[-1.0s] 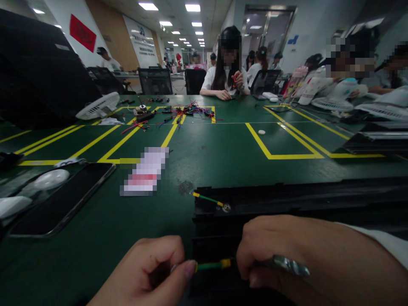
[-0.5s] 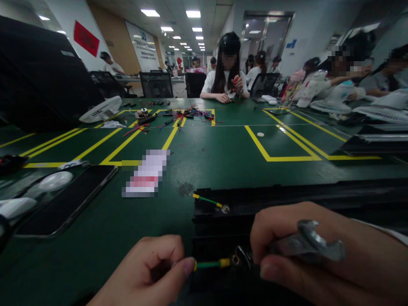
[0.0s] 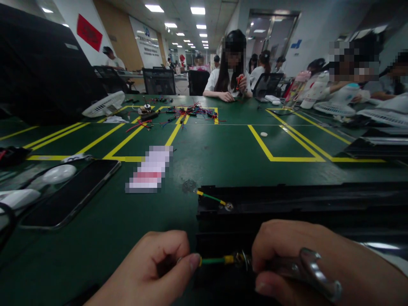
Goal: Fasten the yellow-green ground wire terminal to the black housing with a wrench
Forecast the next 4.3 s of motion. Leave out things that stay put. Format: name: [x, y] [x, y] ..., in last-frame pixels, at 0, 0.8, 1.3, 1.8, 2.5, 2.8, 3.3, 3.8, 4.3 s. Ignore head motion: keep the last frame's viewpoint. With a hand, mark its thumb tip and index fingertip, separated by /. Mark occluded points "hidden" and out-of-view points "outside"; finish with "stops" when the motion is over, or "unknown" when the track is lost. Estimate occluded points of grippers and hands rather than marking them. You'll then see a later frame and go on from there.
silver wrench: [296, 267] [282, 259] [292, 247] [286, 255] [280, 256] [278, 253] stops
left hand: [196, 252]/[179, 283] [194, 254]/[178, 284] [192, 253]/[176, 282] [191, 252]/[174, 283] [165, 199]/[160, 212] [141, 171]/[144, 159] [148, 171]/[147, 160] [146, 171]/[146, 160] [146, 167]/[144, 155]
right hand: [259, 271]/[262, 286] [255, 259]/[254, 282] [262, 258]/[264, 271] [260, 262]/[258, 272] [256, 257]/[255, 273] [258, 259]/[258, 276] [256, 259]/[250, 271] [255, 256]/[249, 271] [258, 260]/[252, 274]

